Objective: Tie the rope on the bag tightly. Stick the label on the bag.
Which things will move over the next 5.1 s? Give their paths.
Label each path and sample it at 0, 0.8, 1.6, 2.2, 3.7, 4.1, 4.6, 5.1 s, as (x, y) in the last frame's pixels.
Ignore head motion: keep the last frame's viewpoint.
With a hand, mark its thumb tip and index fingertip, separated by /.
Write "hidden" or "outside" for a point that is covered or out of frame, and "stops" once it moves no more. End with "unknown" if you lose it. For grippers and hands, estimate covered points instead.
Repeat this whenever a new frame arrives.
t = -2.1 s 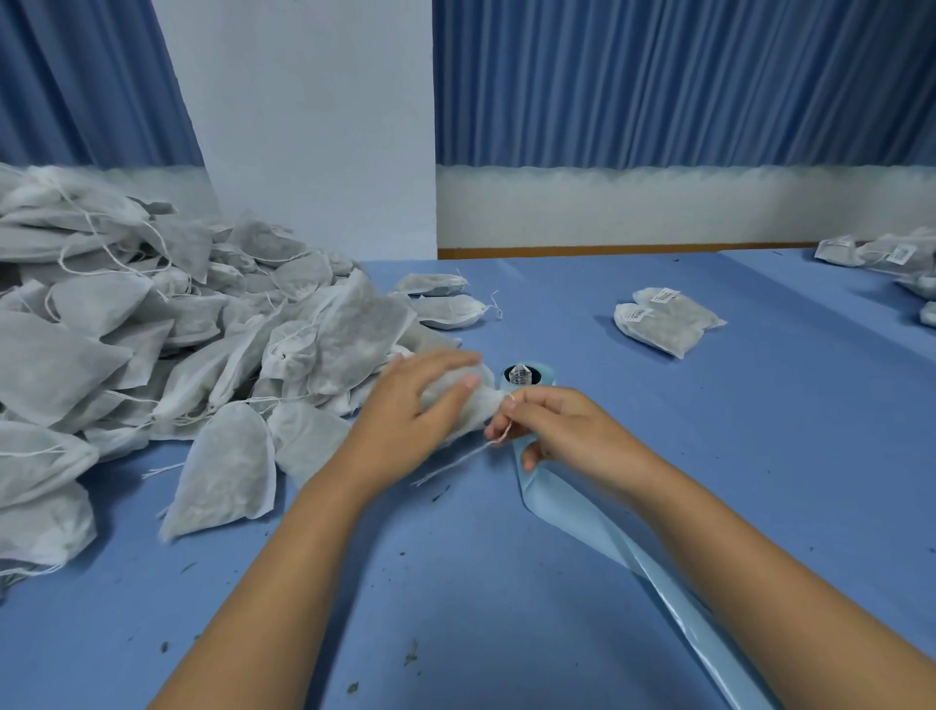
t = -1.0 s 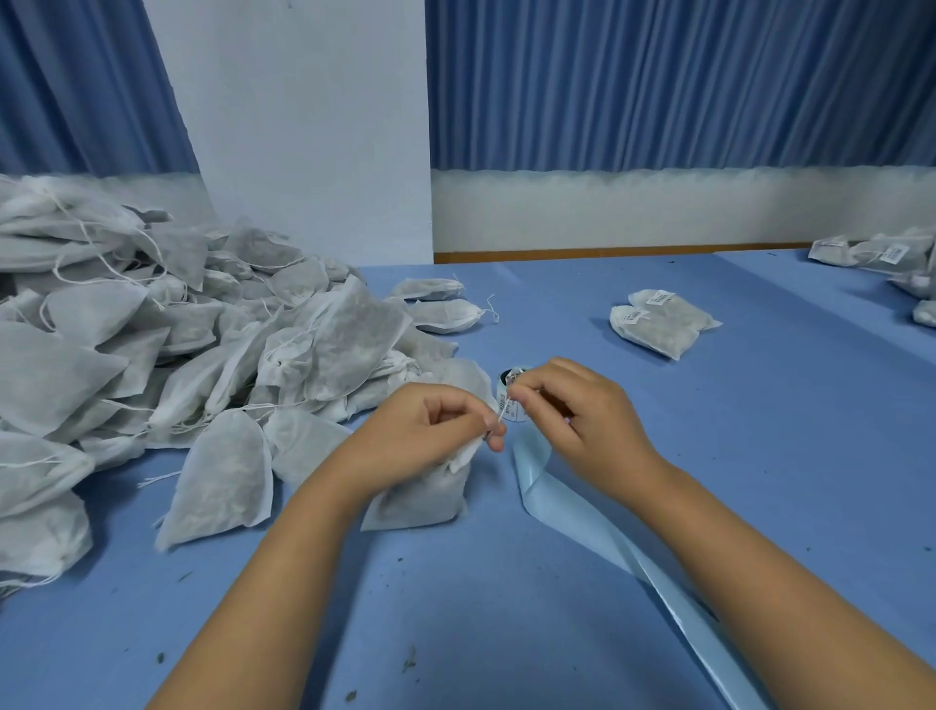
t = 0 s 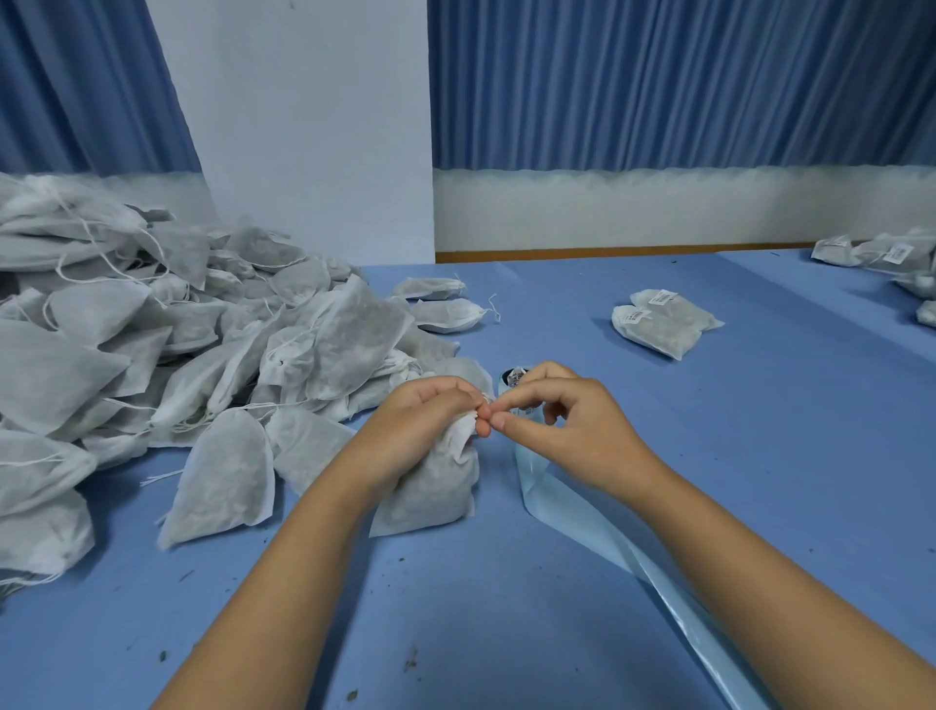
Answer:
white drawstring sachet bag: (433, 483) (432, 486) (429, 492) (433, 490) (444, 448) (471, 436) (453, 458) (459, 481)
left hand: (478, 394)/(492, 420) (487, 405)/(499, 419) (491, 404)/(492, 416) (485, 405)/(508, 415) (459, 385)/(454, 411) (478, 371)/(479, 389) (467, 413)/(463, 422) (478, 434)/(488, 432)
right hand: (490, 419)/(483, 411) (503, 416)/(506, 420) (498, 416)/(491, 430) (508, 411)/(494, 409) (528, 364)/(527, 368) (480, 423)/(483, 422) (573, 401)/(577, 408) (527, 413)/(536, 400)

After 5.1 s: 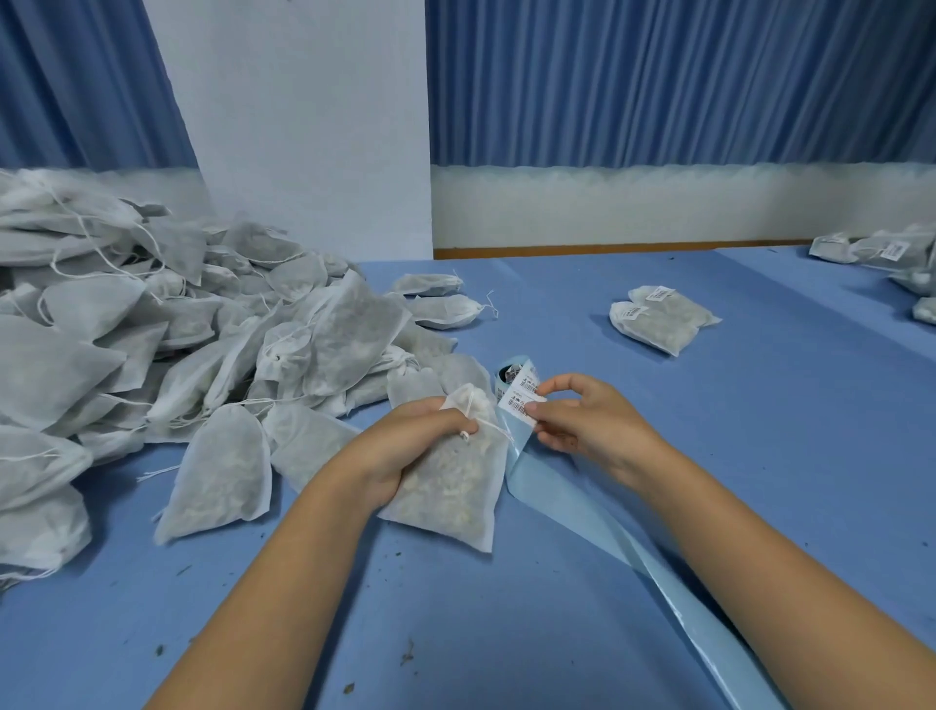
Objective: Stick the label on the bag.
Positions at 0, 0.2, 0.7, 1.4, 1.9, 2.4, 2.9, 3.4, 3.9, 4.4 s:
white drawstring sachet bag: (456, 476) (454, 481) (452, 493) (450, 495) (459, 469) (477, 466) (477, 455) (478, 458) (482, 445) (487, 430)
white barcode label: (521, 404) (517, 404) (518, 409) (529, 386) (523, 378) (530, 352) (522, 367) (490, 398) (496, 394) (492, 381)
left hand: (475, 429)/(485, 427) (477, 433)/(493, 427) (485, 448)/(501, 438) (486, 454)/(496, 450) (486, 422)/(481, 413) (511, 428)/(490, 415) (497, 417)/(480, 421) (502, 423)/(502, 412) (482, 374)/(500, 398) (472, 364)/(492, 393)
right hand: (524, 408)/(533, 396) (512, 421)/(515, 399) (509, 420)/(505, 400) (534, 392)/(528, 397) (538, 372)/(533, 377) (528, 353)/(489, 383) (541, 363)/(541, 369) (503, 412)/(498, 404) (504, 382)/(503, 398) (500, 382)/(500, 385)

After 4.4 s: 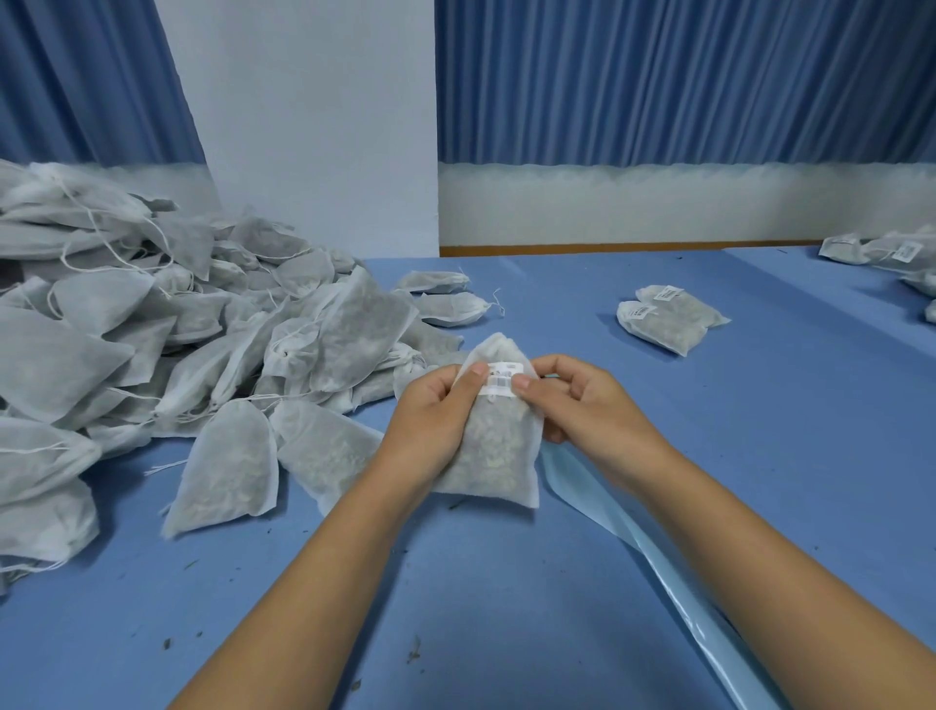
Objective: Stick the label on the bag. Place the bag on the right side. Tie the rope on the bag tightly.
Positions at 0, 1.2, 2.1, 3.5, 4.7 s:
white drawstring sachet bag: (494, 429) (602, 305) stops
white drawstring sachet bag: (322, 447) (451, 446) (441, 461) (444, 480) (445, 484)
white barcode label: (500, 379) (579, 305) stops
left hand: (480, 362)/(500, 391) (441, 423)/(478, 377) (474, 417)/(494, 421) (491, 385)/(507, 412) (503, 394)/(510, 415)
right hand: (508, 381)/(509, 383) (501, 415)/(489, 371) (504, 410)/(499, 414) (504, 411)/(499, 406) (508, 412)/(509, 419)

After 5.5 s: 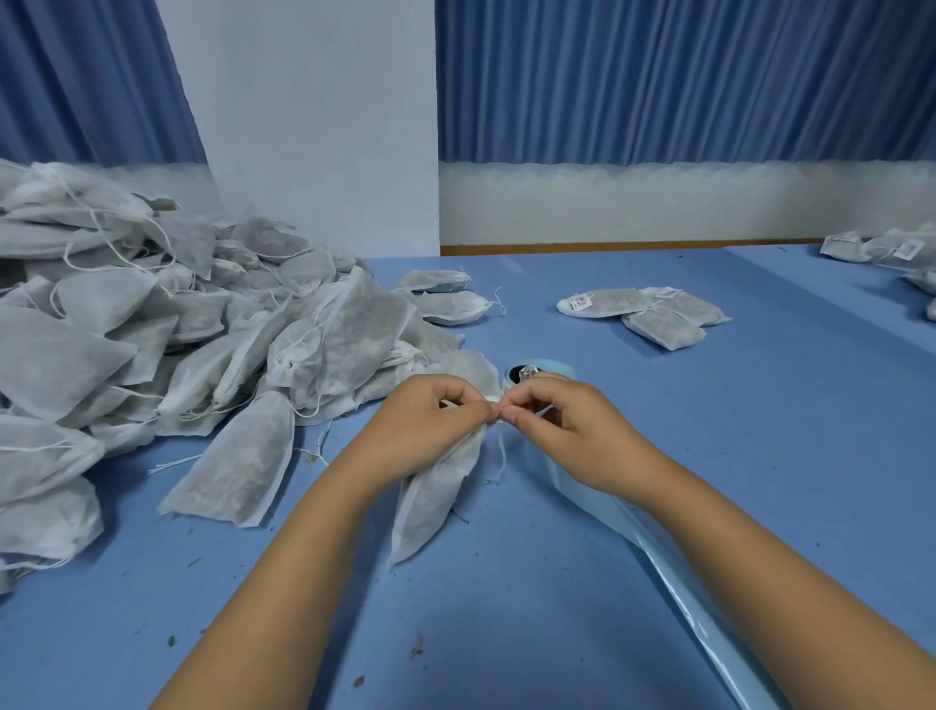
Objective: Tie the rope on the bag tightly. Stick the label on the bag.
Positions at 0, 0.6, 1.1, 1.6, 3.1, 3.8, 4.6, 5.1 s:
white drawstring sachet bag: (437, 487) (438, 487) (437, 484) (430, 491) (475, 437) (464, 445) (442, 438) (432, 433)
left hand: (498, 403)/(495, 423) (495, 397)/(510, 421) (490, 397)/(512, 408) (521, 430)/(510, 417) (455, 331)/(426, 396) (482, 399)/(482, 409) (463, 391)/(478, 404) (458, 389)/(476, 407)
right hand: (503, 411)/(493, 417) (509, 402)/(500, 411) (505, 412)/(499, 403) (507, 397)/(505, 403) (482, 419)/(483, 421) (571, 383)/(596, 404) (497, 470)/(502, 430) (506, 428)/(505, 411)

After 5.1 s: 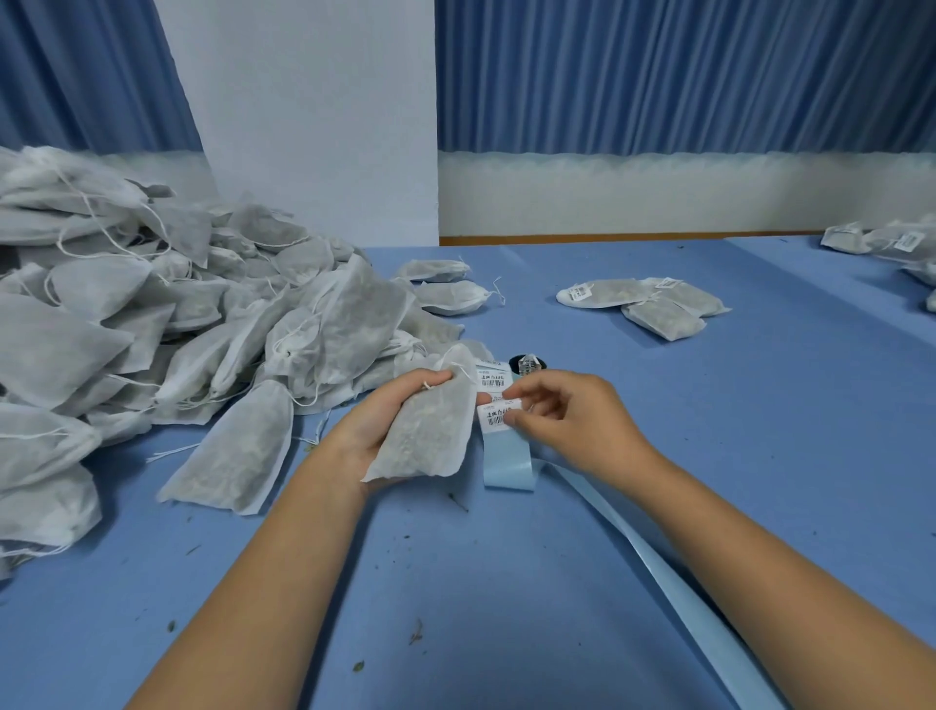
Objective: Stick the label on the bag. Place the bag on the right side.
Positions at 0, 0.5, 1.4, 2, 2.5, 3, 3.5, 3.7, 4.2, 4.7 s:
white drawstring sachet bag: (431, 422) (435, 426) (424, 418) (471, 463) (469, 463) (468, 476) (465, 451) (470, 445) (475, 433) (491, 375)
white barcode label: (499, 416) (501, 411) (499, 415) (519, 312) (523, 380) (494, 419) (489, 394) (490, 385) (489, 378) (510, 325)
left hand: (457, 378)/(476, 396) (461, 381)/(484, 400) (453, 379)/(487, 395) (506, 421)/(505, 425) (503, 433)/(491, 432) (511, 451)/(507, 434) (487, 376)/(499, 391) (485, 364)/(500, 385) (473, 349)/(479, 387) (394, 339)/(407, 377)
right hand: (505, 417)/(505, 400) (516, 417)/(508, 406) (502, 420)/(499, 416) (508, 385)/(513, 325) (524, 366)/(526, 371) (499, 421)/(500, 402) (495, 394)/(512, 422) (497, 383)/(506, 414) (489, 399)/(492, 392) (543, 365)/(526, 358)

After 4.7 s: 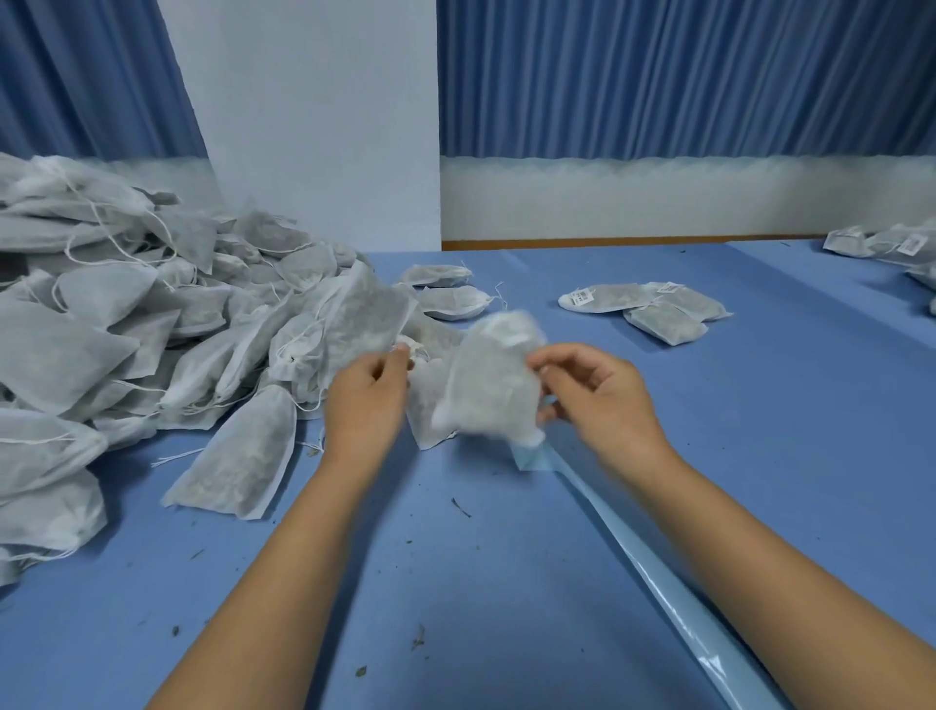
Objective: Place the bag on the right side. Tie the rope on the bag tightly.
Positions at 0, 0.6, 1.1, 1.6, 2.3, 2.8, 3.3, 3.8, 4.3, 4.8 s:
white drawstring sachet bag: (493, 381) (563, 309) stops
white drawstring sachet bag: (429, 401) (432, 392) (449, 394) (455, 399) (463, 398) (437, 480) (423, 483) (426, 481) (431, 486) (434, 489)
white barcode label: (512, 331) (558, 313) stops
left hand: (396, 344)/(409, 382) (459, 436)/(455, 386) (455, 376)/(463, 369) (427, 359)/(461, 363) (490, 396)/(500, 361) (508, 397)/(502, 425) (491, 401)/(500, 413) (481, 385)/(497, 411) (483, 398)/(496, 424) (490, 399)/(498, 425)
right hand: (545, 370)/(528, 363) (559, 371)/(539, 363) (537, 386)/(519, 383) (481, 426)/(483, 369) (492, 419)/(488, 443) (515, 383)/(508, 385) (509, 403)/(497, 402) (515, 397)/(504, 387) (493, 417)/(491, 418) (494, 419)/(492, 418)

